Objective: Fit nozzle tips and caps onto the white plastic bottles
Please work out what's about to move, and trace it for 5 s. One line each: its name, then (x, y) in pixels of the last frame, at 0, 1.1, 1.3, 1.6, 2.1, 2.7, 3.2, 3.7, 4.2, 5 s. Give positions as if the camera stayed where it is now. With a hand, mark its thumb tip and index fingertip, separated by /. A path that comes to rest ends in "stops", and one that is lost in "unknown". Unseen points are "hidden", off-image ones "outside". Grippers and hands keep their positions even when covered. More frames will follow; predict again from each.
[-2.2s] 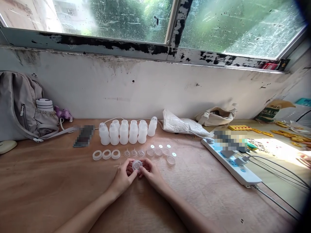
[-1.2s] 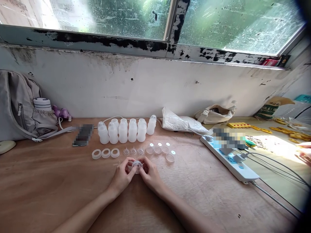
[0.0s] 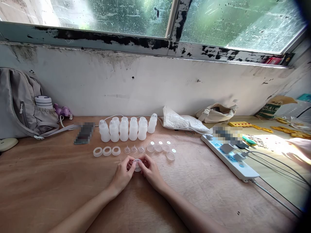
translucent screw collar with nozzle tip: (137, 165) (136, 165) (137, 165) (136, 166) (136, 167) (134, 167) (136, 164) (131, 168) (120, 165) (119, 164)
white plastic bottle: hidden hidden hidden hidden hidden hidden hidden hidden (142, 122) (145, 98)
left hand: (137, 162)/(137, 164) (136, 166)/(135, 163) (136, 164)/(135, 163) (135, 165)/(135, 165) (136, 164)/(133, 166) (136, 162)/(132, 164) (132, 159)/(136, 159) (136, 170)/(138, 167) (121, 163)/(121, 160) (119, 161)/(120, 157)
right hand: (139, 161)/(138, 164) (138, 166)/(137, 163) (139, 165)/(138, 164) (138, 165)/(137, 166) (138, 167)/(135, 165) (140, 160)/(136, 159) (141, 157)/(140, 161) (139, 163)/(140, 168) (141, 111)/(141, 111) (146, 93)/(151, 88)

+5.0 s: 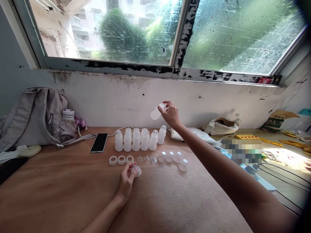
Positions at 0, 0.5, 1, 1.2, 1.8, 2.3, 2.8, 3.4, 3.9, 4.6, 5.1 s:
white plastic bottle: (157, 112) (154, 171) (153, 173) (152, 174) (155, 179) (154, 173) (154, 172) (153, 173) (151, 170) (151, 173) (151, 181)
left hand: (137, 167)/(137, 165) (134, 166)/(136, 163) (136, 166)/(137, 165) (136, 166)/(136, 165) (140, 171)/(141, 166) (141, 171)/(139, 163) (143, 175)/(140, 165) (142, 174)/(140, 165) (141, 171)/(139, 164) (142, 172)/(141, 165) (141, 172)/(143, 180)
right hand: (159, 108)/(162, 104) (152, 170)/(153, 159) (153, 180)/(153, 166) (153, 181)/(152, 168) (156, 173)/(150, 174) (163, 174)/(157, 166) (165, 164)/(157, 163) (162, 164)/(157, 170) (159, 173)/(156, 165) (155, 181)/(154, 167) (154, 187)/(155, 185)

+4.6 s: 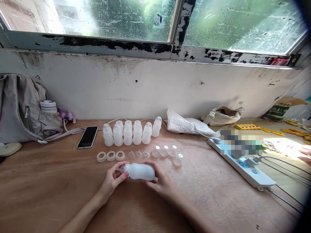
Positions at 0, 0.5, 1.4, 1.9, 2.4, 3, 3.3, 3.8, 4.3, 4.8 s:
translucent screw collar with nozzle tip: (127, 170) (125, 176) (118, 182) (126, 163) (124, 155) (138, 168) (138, 171) (137, 178) (143, 191) (147, 198)
white plastic bottle: (140, 172) (140, 182) (131, 193) (130, 182) (121, 171) (125, 175) (125, 176) (124, 180) (129, 190) (132, 200)
clear plastic cap: (155, 152) (155, 152) (155, 152) (155, 152) (156, 153) (163, 158) (147, 169) (144, 178) (149, 191) (153, 198)
left hand: (129, 173)/(130, 164) (128, 172)/(131, 179) (126, 176)/(125, 177) (131, 177)/(134, 169) (122, 169)/(126, 167) (123, 168)/(125, 168) (123, 168)/(124, 171) (120, 167)/(123, 174) (121, 174)/(124, 184) (122, 184)/(125, 195)
right hand: (145, 181)/(144, 165) (142, 188)/(144, 185) (130, 210)/(135, 201) (137, 183)/(129, 183) (155, 159)/(156, 147) (157, 156)/(159, 155) (150, 165)/(151, 165) (146, 171)/(149, 174) (149, 179)/(147, 189) (153, 186)/(146, 193)

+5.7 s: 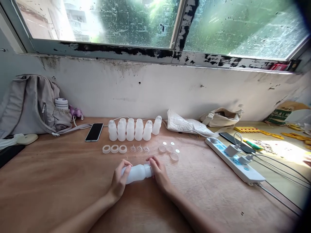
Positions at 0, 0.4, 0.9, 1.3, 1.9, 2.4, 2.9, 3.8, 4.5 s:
translucent screw collar with nozzle tip: (147, 171) (139, 154) (155, 101) (149, 119) stops
white plastic bottle: (136, 173) (128, 162) (149, 104) (147, 125) stops
clear plastic cap: (152, 170) (144, 152) (159, 99) (150, 115) stops
translucent screw collar: (123, 149) (123, 149) (123, 149) (123, 149) (125, 153) (128, 160) (139, 159) (142, 156) (143, 155)
clear nozzle tip: (147, 149) (147, 149) (147, 149) (147, 149) (147, 149) (147, 149) (151, 150) (142, 153) (143, 154)
left hand: (131, 165)/(132, 169) (121, 156)/(125, 158) (113, 148)/(120, 150) (123, 155)/(125, 150) (124, 158)/(126, 155) (129, 162)/(128, 162) (136, 162)/(140, 163) (145, 159)/(141, 151) (144, 159)/(143, 150)
right hand: (151, 159)/(147, 163) (145, 150)/(145, 148) (158, 100)/(160, 95) (149, 116)/(148, 112) (148, 119)/(148, 116) (151, 131)/(150, 128) (152, 152)/(150, 148) (148, 161)/(145, 152) (147, 153)/(147, 154)

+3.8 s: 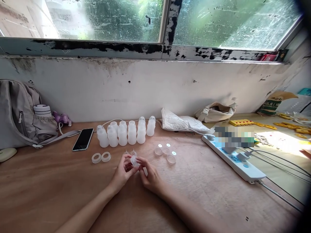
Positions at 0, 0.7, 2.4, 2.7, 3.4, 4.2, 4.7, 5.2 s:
translucent screw collar: (135, 162) (136, 161) (135, 167) (135, 166) (135, 164) (135, 170) stops
clear nozzle tip: (135, 159) (137, 161) (135, 166) (136, 165) (135, 163) (136, 169) stops
left hand: (138, 167)/(133, 158) (137, 167)/(136, 156) (134, 163)/(137, 161) (134, 163)/(137, 160) (133, 162)/(135, 159) (134, 168)/(132, 169) stops
right hand: (141, 169)/(136, 160) (140, 160)/(140, 161) unknown

